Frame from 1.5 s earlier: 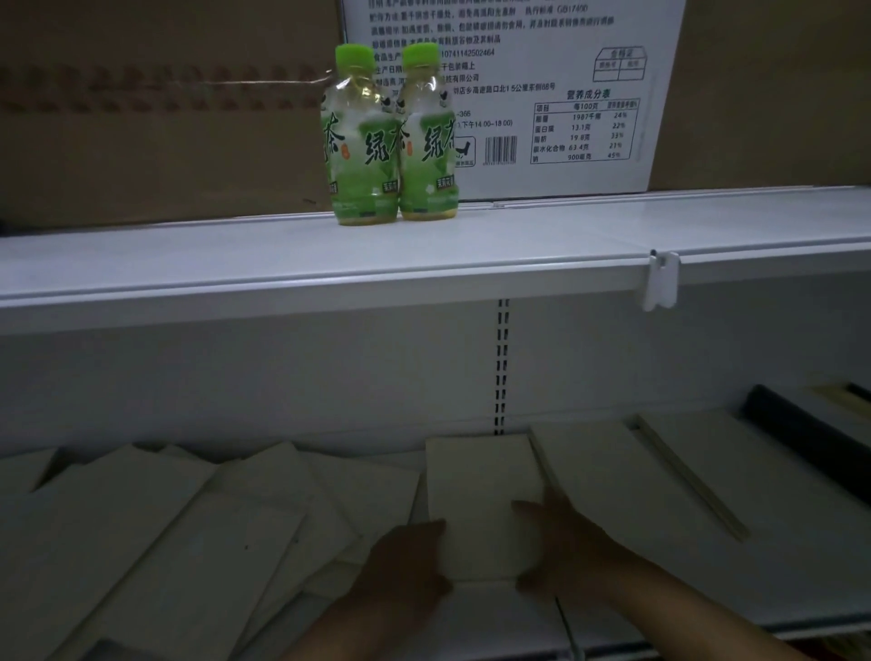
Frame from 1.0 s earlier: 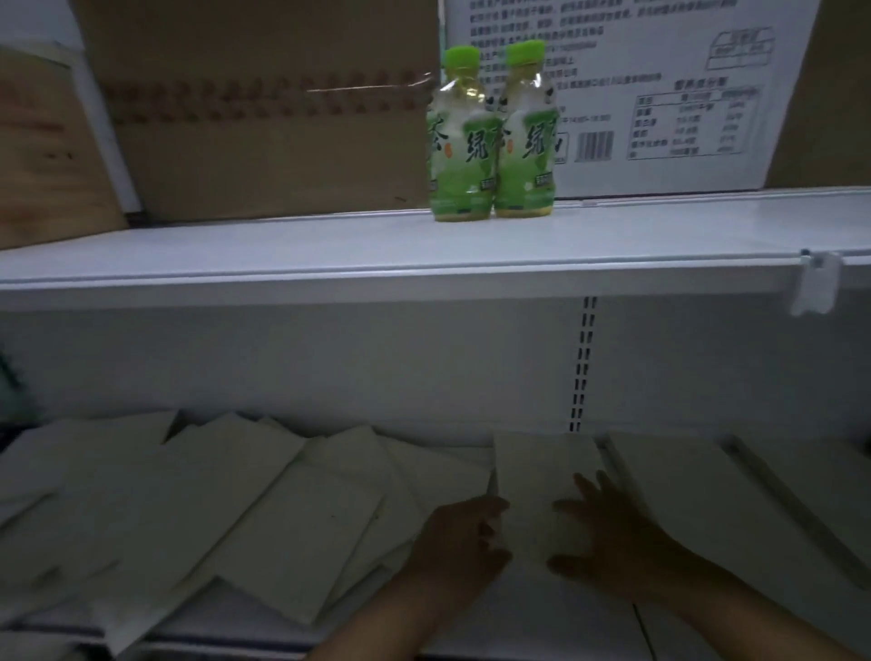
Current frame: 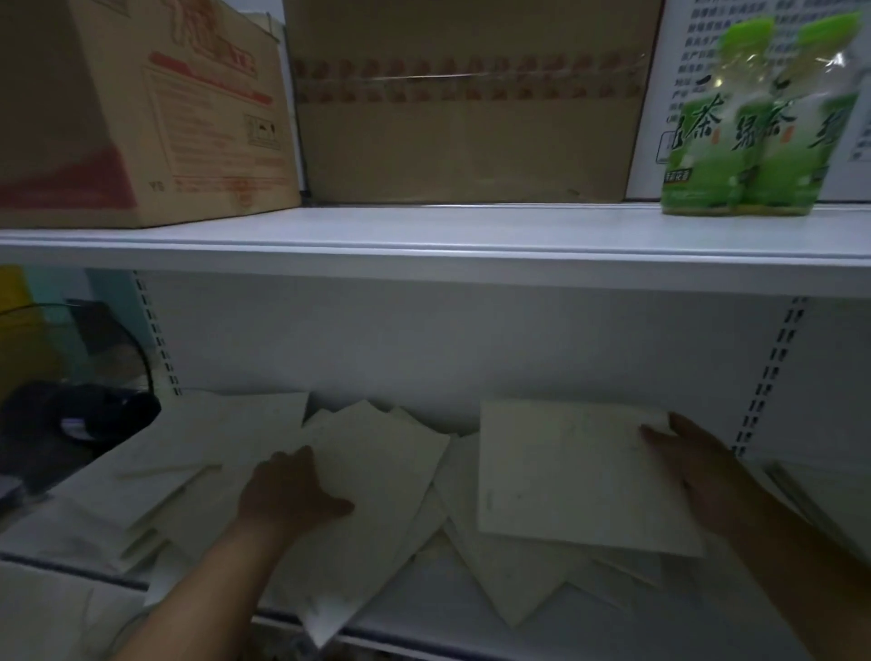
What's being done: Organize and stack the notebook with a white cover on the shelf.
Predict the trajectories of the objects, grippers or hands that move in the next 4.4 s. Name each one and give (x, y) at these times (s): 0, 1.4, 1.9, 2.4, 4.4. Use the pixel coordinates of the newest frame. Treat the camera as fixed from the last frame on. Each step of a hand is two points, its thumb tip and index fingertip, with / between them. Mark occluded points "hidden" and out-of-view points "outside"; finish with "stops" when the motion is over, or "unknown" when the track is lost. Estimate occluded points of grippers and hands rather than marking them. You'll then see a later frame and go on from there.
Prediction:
white notebook: (578, 474) (621, 558) (762, 608) outside (768, 518)
white notebook: (361, 504) (398, 463) (562, 475) (766, 490) hidden
white notebook: (510, 566) (510, 566) (510, 566) (510, 566) (558, 518)
left hand: (349, 493)/(306, 445) (375, 447)/(381, 429) unknown
right hand: (629, 418)/(638, 411) (677, 521)/(647, 495) (728, 522)/(725, 466) (811, 531)/(807, 443) (738, 544)/(720, 541)

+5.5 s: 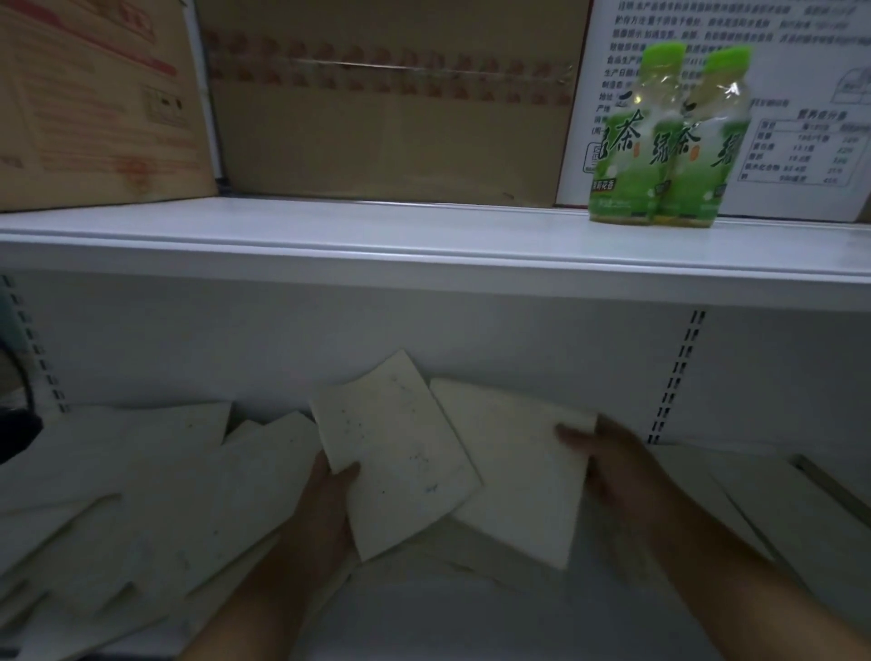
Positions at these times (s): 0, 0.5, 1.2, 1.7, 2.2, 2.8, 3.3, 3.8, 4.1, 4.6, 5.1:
white notebook: (395, 450) (409, 491) (417, 510) (418, 500) (748, 568) outside hidden hidden hidden hidden hidden
white notebook: (517, 463) (517, 555) (527, 551) (579, 498) outside outside (855, 543) (771, 538) (773, 535) (761, 520) (767, 499)
left hand: (360, 457)/(360, 434) (396, 472)/(399, 457) (372, 471)/(384, 466) (388, 469)/(388, 457) (724, 546)/(702, 519) outside outside/(799, 479) (765, 494)/(704, 461) outside/(770, 486) (825, 599)/(756, 480) (763, 521)/(701, 462)
right hand: (549, 432)/(543, 414) (504, 452)/(509, 427) (520, 527)/(538, 478) (629, 432)/(626, 425) outside outside outside (868, 531)/(829, 503) (846, 518)/(817, 469) (819, 503)/(800, 467) (793, 505)/(803, 550)

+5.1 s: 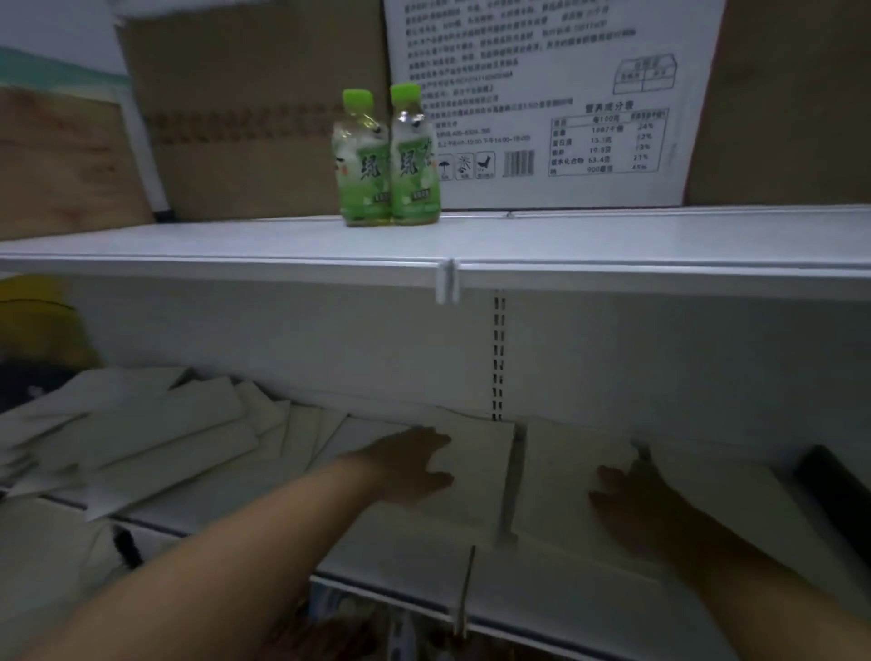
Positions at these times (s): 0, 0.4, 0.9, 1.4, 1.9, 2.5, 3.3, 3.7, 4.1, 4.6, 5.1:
white notebook: (163, 418) (163, 418) (163, 418) (163, 418) (156, 402) (134, 413) (146, 421) (95, 481) (49, 455) (68, 472) (1, 447)
white notebook: (170, 467) (170, 467) (170, 467) (170, 467) (170, 467) (170, 467) (232, 428) (160, 431) (86, 401) (79, 426) (30, 398)
white notebook: (116, 388) (116, 388) (116, 388) (116, 388) (116, 388) (116, 388) (116, 388) (116, 388) (130, 386) (149, 383) (158, 376)
left hand: (456, 469)/(451, 424) (183, 431)/(189, 396) (80, 473)/(101, 458) (123, 453)/(141, 422) (139, 435)/(163, 415) (106, 411)/(121, 403) (111, 425)/(129, 406) (110, 410)/(128, 410) (38, 398)/(45, 385) (31, 429)/(32, 418) outside
right hand: (597, 485)/(609, 532) (268, 483)/(280, 438) (178, 466)/(190, 441) (167, 433)/(184, 443) (196, 395)/(179, 418) (188, 415)/(202, 393) (221, 424)/(241, 416) (160, 408)/(170, 396) (157, 391)/(175, 386) (122, 390)/(154, 378) (182, 370)/(193, 351)

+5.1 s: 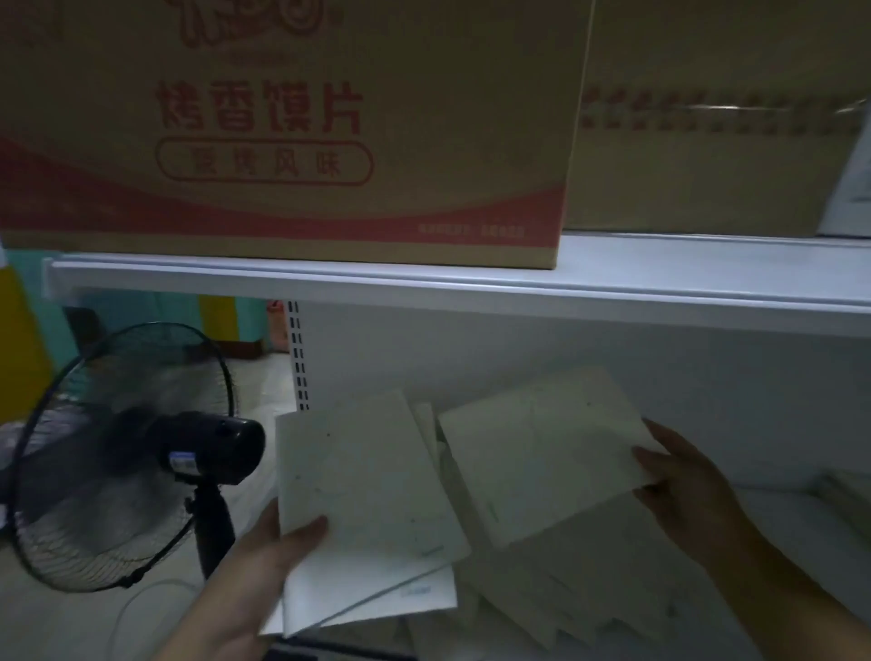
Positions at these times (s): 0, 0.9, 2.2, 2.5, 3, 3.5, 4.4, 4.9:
white notebook: (401, 597) outside hidden hidden hidden hidden hidden hidden
white notebook: (544, 452) outside outside outside outside outside hidden hidden
left hand: (332, 524)/(335, 479) outside outside outside outside outside outside/(856, 627) (691, 648)/(653, 625)
right hand: (632, 450)/(620, 419) outside outside outside outside outside outside (705, 632)/(663, 596)

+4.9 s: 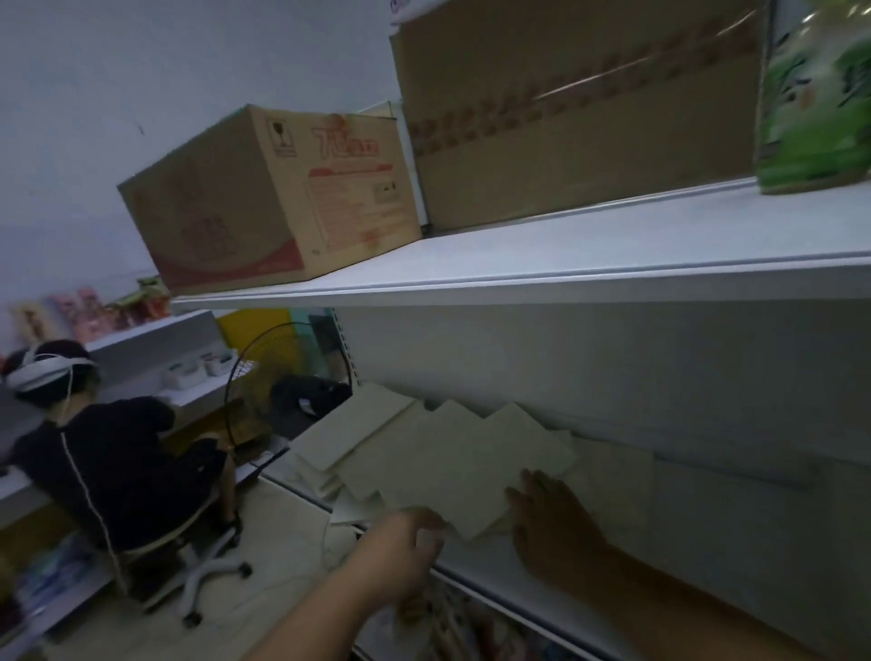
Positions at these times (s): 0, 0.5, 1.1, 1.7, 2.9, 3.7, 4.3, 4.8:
white notebook: (493, 466) (494, 467) (462, 443) (459, 444) (441, 406) stops
white notebook: (555, 454) (555, 454) (552, 485) (528, 490) (473, 470) (482, 465) (480, 463) (464, 420)
cream-white notebook: (606, 484) (606, 484) (606, 484) (606, 484) (606, 484) (571, 494) (575, 503) (506, 467)
left hand: (441, 528)/(447, 519) (459, 466)/(444, 425) (435, 448)/(429, 431) (430, 446)/(423, 431) (426, 458)/(436, 442) (434, 436)/(440, 433) (433, 434)/(436, 429) (428, 436)/(431, 440)
right hand: (527, 553)/(523, 528) (510, 533)/(505, 494) (538, 486)/(579, 470) (521, 454)/(548, 457) (538, 436)/(565, 430) (594, 464)/(597, 466) (599, 493)/(591, 473) (524, 443)/(541, 446)

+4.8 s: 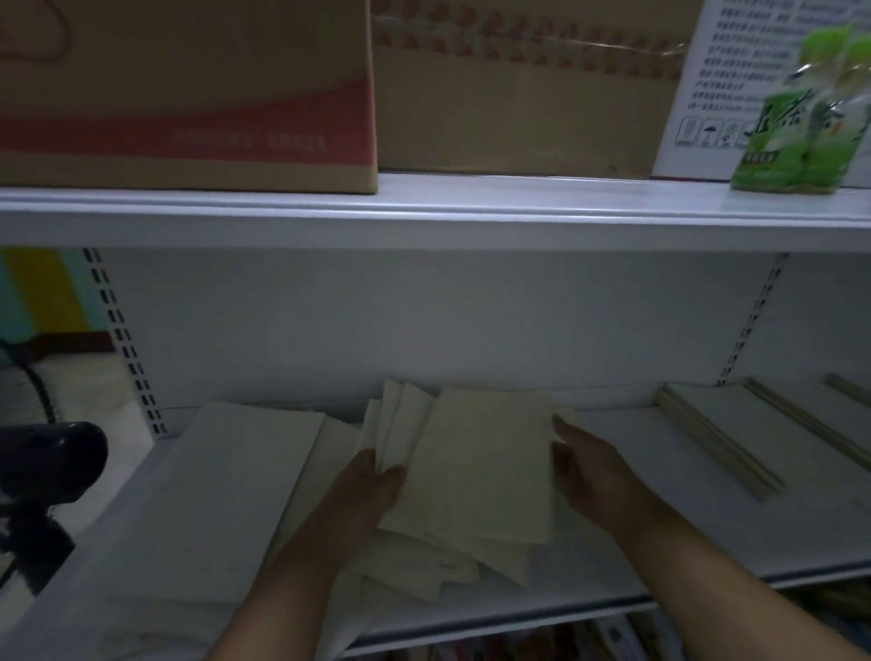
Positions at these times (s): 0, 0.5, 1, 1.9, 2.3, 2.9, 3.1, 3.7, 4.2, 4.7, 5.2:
white notebook: (389, 416) (389, 420) (491, 389) hidden hidden hidden hidden hidden hidden hidden hidden
white notebook: (411, 425) (403, 428) (502, 388) hidden hidden hidden hidden hidden hidden hidden hidden
cream-white notebook: (483, 463) (450, 474) (545, 441) (727, 443) (704, 418) (704, 418) (704, 418) (704, 418) hidden hidden hidden
white notebook: (541, 449) (541, 449) (541, 449) (541, 449) (557, 463) (542, 443) (417, 434) (288, 503) (201, 529) outside outside
white notebook: hidden hidden hidden (395, 478) (395, 478) (395, 478) (395, 478) (463, 473) (296, 506) (100, 546) (99, 542)
white notebook: (211, 497) (211, 497) (211, 497) (211, 497) (211, 497) (211, 497) (211, 497) (211, 497) (244, 478) (274, 459) (327, 445)
left hand: (399, 459)/(398, 463) (437, 475)/(406, 466) (549, 477)/(474, 429) unknown
right hand: (543, 428)/(535, 427) (484, 514)/(480, 484) (611, 437)/(598, 423) (796, 424)/(786, 411) (785, 448)/(771, 435) (664, 462)/(655, 454) (547, 494)/(533, 477) (491, 491)/(490, 473) (343, 503)/(331, 506) (230, 488)/(313, 420) (348, 441)/(350, 420)

